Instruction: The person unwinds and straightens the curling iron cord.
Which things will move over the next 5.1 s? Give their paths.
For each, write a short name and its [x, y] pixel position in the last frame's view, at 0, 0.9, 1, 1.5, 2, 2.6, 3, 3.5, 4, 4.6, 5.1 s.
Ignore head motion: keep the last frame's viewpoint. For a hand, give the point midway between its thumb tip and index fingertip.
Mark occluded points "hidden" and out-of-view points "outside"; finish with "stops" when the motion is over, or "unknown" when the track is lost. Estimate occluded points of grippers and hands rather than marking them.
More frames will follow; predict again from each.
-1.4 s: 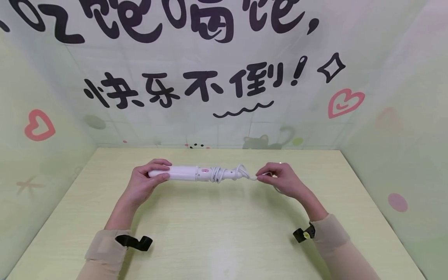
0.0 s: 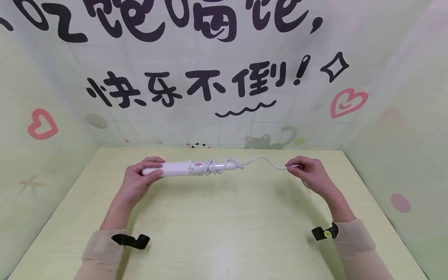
white curling iron with cord: [191, 168] [194, 170] [193, 170] [193, 172] [192, 172] [190, 169] [186, 168] [180, 167] [182, 167] [187, 171] [185, 173]
left hand: [156, 169] [159, 169] [159, 170] [159, 171] [158, 172] [157, 170] [152, 169] [146, 168] [148, 168] [152, 170] [151, 171]
right hand: [281, 168] [261, 165] [256, 166] [244, 175] [252, 167] [260, 160] [267, 158] [271, 161] [269, 162] [241, 163] [227, 165]

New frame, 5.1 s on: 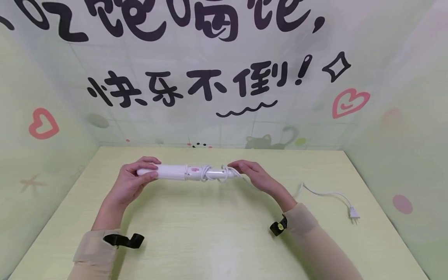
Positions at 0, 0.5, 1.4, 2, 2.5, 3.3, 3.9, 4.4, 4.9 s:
white curling iron with cord: [186, 173] [185, 172] [179, 172] [175, 166] [178, 162] [184, 165] [187, 165] [185, 163] [180, 166]
left hand: [151, 171] [150, 172] [145, 172] [140, 167] [143, 165] [149, 167] [152, 166] [150, 166] [145, 167]
right hand: [227, 165] [237, 168] [251, 169] [260, 182] [256, 182] [239, 191] [225, 190] [227, 185] [253, 173]

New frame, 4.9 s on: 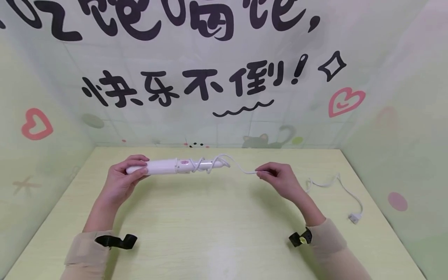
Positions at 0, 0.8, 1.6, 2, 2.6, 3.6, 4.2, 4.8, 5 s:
white curling iron with cord: [176, 166] [164, 165] [169, 163] [171, 164] [172, 164] [171, 165] [166, 169] [158, 174] [155, 176]
left hand: [141, 167] [129, 168] [134, 165] [134, 166] [136, 165] [136, 167] [131, 169] [122, 176] [119, 177]
right hand: [250, 173] [267, 177] [258, 187] [243, 183] [226, 174] [223, 183] [229, 180] [239, 175] [240, 175]

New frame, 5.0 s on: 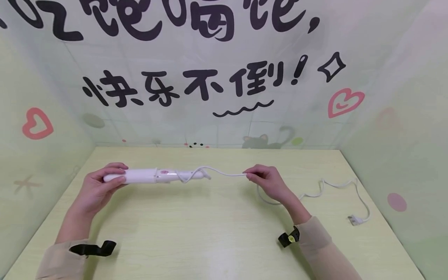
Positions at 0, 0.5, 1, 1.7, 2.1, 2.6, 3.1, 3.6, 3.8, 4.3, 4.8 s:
white curling iron with cord: [155, 176] [147, 175] [145, 177] [150, 176] [151, 177] [154, 178] [156, 179] [155, 178] [154, 179] [153, 178] [154, 174]
left hand: [119, 177] [111, 178] [109, 179] [113, 177] [114, 177] [116, 177] [118, 178] [118, 177] [118, 177] [117, 178] [119, 174]
right hand: [239, 175] [245, 171] [259, 167] [252, 170] [245, 168] [225, 164] [210, 167] [214, 171] [216, 176] [228, 175] [237, 168]

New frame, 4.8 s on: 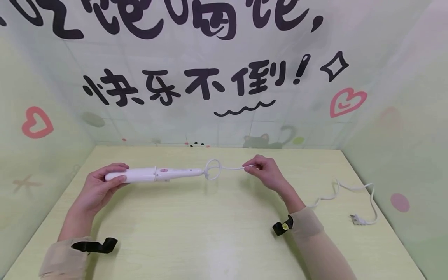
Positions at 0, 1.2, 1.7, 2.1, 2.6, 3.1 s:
white curling iron with cord: [155, 174] [130, 173] [122, 175] [117, 176] [127, 172] [129, 170]
left hand: [120, 174] [89, 167] [80, 170] [76, 175] [83, 176] [85, 175]
right hand: [239, 168] [250, 163] [245, 163] [243, 164] [239, 167] [236, 169]

